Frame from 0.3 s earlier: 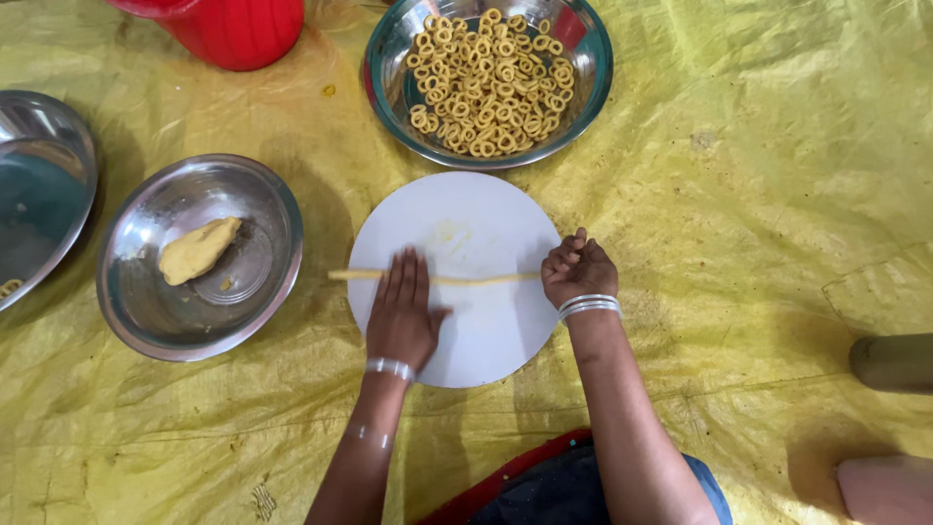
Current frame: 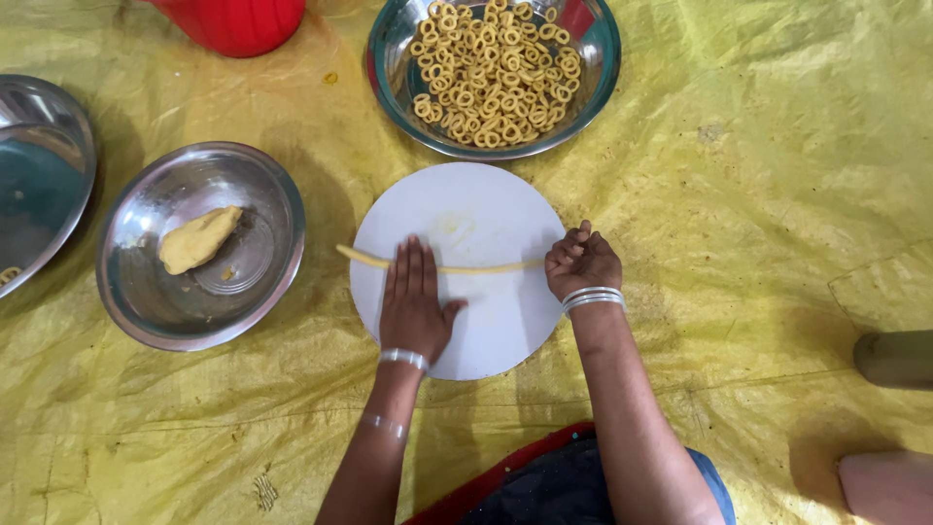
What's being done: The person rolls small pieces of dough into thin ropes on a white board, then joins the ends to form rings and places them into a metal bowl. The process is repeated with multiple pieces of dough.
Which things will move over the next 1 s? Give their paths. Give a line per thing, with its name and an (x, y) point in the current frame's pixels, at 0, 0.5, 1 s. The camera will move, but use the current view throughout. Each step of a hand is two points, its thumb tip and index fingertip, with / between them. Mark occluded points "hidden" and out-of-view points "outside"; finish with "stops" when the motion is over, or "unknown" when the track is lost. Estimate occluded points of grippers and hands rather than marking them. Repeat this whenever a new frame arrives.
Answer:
thin yellow dough rope: (448, 270) (448, 250) (450, 263)
left hand: (465, 298)/(422, 246) (466, 259)/(426, 209) (474, 299)/(434, 234)

